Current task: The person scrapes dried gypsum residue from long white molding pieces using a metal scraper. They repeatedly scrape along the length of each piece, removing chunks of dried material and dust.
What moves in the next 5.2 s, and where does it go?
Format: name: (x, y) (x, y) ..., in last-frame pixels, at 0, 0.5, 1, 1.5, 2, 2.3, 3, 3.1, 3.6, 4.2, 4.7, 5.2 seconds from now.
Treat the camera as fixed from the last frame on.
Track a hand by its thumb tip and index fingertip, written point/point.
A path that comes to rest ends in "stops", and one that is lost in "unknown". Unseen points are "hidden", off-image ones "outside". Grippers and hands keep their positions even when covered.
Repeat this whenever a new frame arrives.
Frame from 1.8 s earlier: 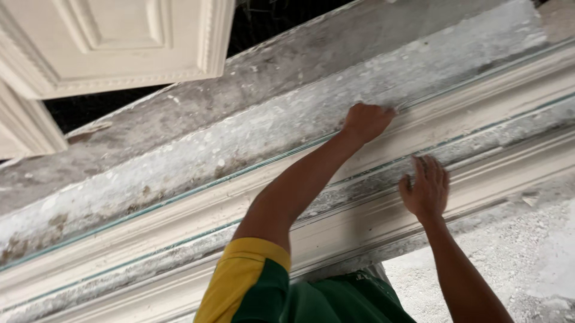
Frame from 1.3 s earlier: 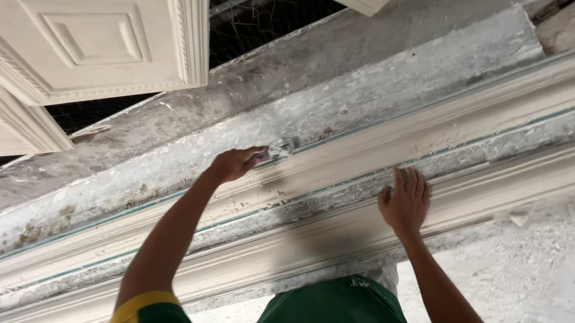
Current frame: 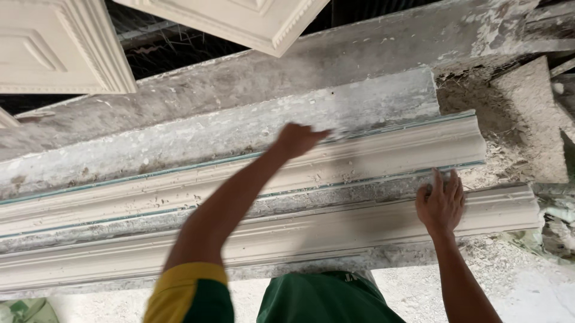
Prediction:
metal scraper: (329, 136) (337, 134) (352, 134) (458, 116) (474, 113) (437, 112) (462, 120) (421, 138) (249, 213) outside (106, 318) (31, 271)
left hand: (324, 137)/(339, 127) (324, 137)/(338, 125) (336, 137)/(349, 130) (444, 118)/(440, 119) (455, 119)/(463, 112) (423, 112)/(434, 108) (445, 121)/(458, 111) (438, 141)/(454, 122) (256, 231)/(247, 222) outside (100, 320)/(121, 320) (18, 282)/(38, 274)
right hand: (426, 184)/(437, 167) (422, 186)/(439, 170) (420, 186)/(436, 170) (421, 190)/(439, 171) (420, 193)/(438, 176) (419, 194)/(437, 177) (421, 193)/(436, 177) (422, 192)/(436, 176) (404, 178)/(408, 164) (215, 240)/(221, 240) (115, 315)/(115, 292) (45, 276)/(43, 261)

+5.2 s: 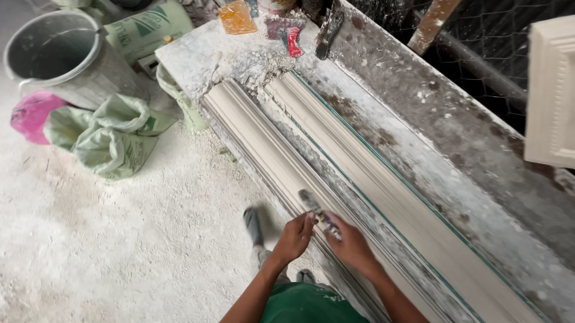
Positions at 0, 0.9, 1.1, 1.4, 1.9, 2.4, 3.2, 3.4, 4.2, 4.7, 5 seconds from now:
metal scraper: (318, 214) (295, 145) (269, 124) (308, 161) (316, 174) (326, 199) (305, 172) (280, 149) (262, 100) (284, 130) (304, 146)
left hand: (311, 216)/(314, 219) (284, 155)/(288, 145) (259, 135)/(265, 119) (302, 160)/(303, 151) (259, 121)/(257, 112) (286, 104)/(275, 112) (300, 160)/(305, 162) (283, 159)/(285, 163) (247, 102)/(257, 94) (269, 128)/(282, 133) (290, 144)/(301, 148)
right hand: (327, 237)/(327, 214) (295, 150)/(299, 144) (272, 129)/(273, 124) (304, 166)/(311, 160) (319, 179)/(322, 183) (325, 205)/(326, 210) (307, 183)/(313, 177) (291, 178)/(293, 165) (345, 179)/(368, 166) (355, 207)/(380, 205) (349, 246)/(374, 254)

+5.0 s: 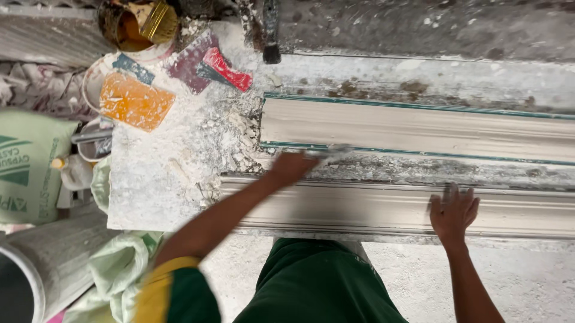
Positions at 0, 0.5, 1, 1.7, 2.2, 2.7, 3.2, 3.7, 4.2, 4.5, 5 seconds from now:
metal scraper: (325, 154) (256, 149) (315, 155) (357, 157) (430, 157) (413, 153) (410, 158) (444, 162) (487, 168) (425, 176) (461, 213)
left hand: (313, 165)/(323, 157) (237, 161)/(248, 153) (302, 169)/(314, 158) (334, 169)/(351, 161) (420, 163)/(419, 161) (402, 163)/(411, 152) (399, 168)/(413, 158) (426, 173)/(428, 168) (471, 182)/(477, 174) (418, 198)/(413, 173) (467, 235)/(448, 218)
right hand: (434, 196)/(455, 182) (427, 209)/(447, 195) (429, 208)/(450, 194) (422, 208)/(443, 195) (405, 209)/(421, 191) (481, 203)/(512, 185) (483, 209)/(514, 192) (485, 216)/(516, 198) (491, 215)/(521, 197) (521, 217)/(526, 204) (517, 209)/(508, 206)

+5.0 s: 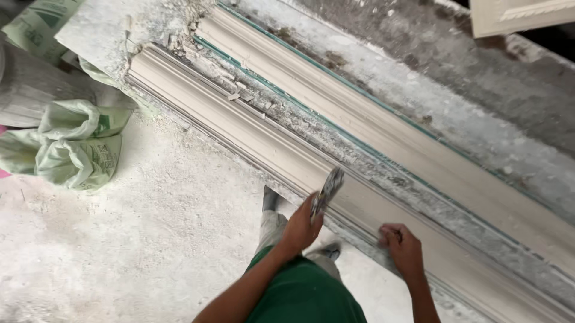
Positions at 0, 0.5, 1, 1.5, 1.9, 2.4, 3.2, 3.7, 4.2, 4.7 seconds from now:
metal scraper: (327, 192) (319, 192) (350, 156) (370, 164) (429, 205) (349, 156) (370, 233) (416, 317) (426, 315) (508, 257)
left hand: (321, 213)/(314, 191) (313, 209)/(309, 193) (333, 164)/(342, 154) (349, 167)/(360, 165) (407, 208)/(415, 204) (335, 157)/(347, 155) (368, 259)/(366, 246) outside/(403, 321) outside/(417, 322) (534, 280)/(508, 262)
right hand: (387, 229)/(384, 227) (412, 229)/(423, 214) (427, 241)/(452, 230) (426, 249)/(451, 239) (425, 250)/(450, 240) (414, 249)/(442, 239) (497, 299)/(495, 287) outside/(446, 313) outside outside

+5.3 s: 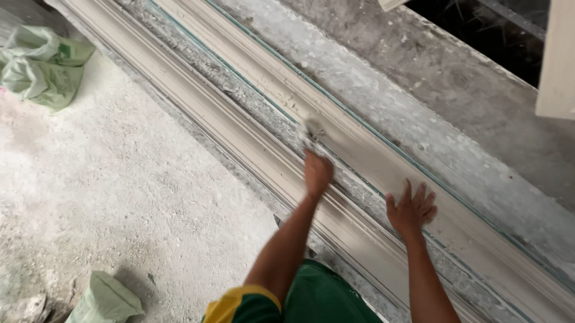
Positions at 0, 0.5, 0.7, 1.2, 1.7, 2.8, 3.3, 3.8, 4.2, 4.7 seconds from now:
metal scraper: (310, 144) (296, 138) (298, 135) (285, 133) (297, 152) (327, 159) (343, 169) (336, 166) (327, 158) (342, 171)
left hand: (323, 151)/(299, 139) (311, 154)/(290, 144) (311, 150)/(294, 140) (297, 143)/(277, 134) (303, 171)/(291, 158) (310, 155)/(322, 145) (326, 168)/(340, 160) (315, 161)/(332, 154) (310, 156)/(327, 150) (321, 169)/(337, 159)
right hand: (385, 192)/(407, 176) (386, 195)/(407, 179) (387, 195)/(408, 179) (387, 195)/(409, 179) (385, 194)/(407, 177) (397, 206)/(416, 188) (407, 245)/(429, 236) (398, 264)/(428, 267) stops

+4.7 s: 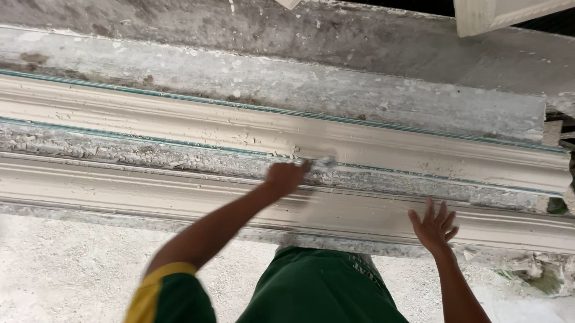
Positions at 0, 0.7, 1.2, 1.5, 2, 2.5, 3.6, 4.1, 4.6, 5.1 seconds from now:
metal scraper: (317, 164) (386, 178) (362, 174) (385, 178) (422, 181) (451, 190) (472, 191) (491, 196) (521, 202) (515, 201)
left hand: (299, 174)/(307, 157) (373, 186)/(381, 167) (347, 187)/(353, 167) (367, 188)/(372, 170) (406, 191)/(411, 173) (435, 199)/(439, 181) (463, 199)/(464, 183) (475, 207)/(482, 188) (499, 210)/(501, 192) (497, 210)/(497, 191)
right hand: (408, 210)/(430, 195) (408, 210)/(429, 196) (401, 211)/(423, 197) (414, 217)/(432, 200) (524, 202)/(539, 193) (519, 204)/(530, 193) (518, 205)/(531, 192) (517, 207)/(528, 196) (514, 209)/(518, 204) (518, 209)/(519, 205)

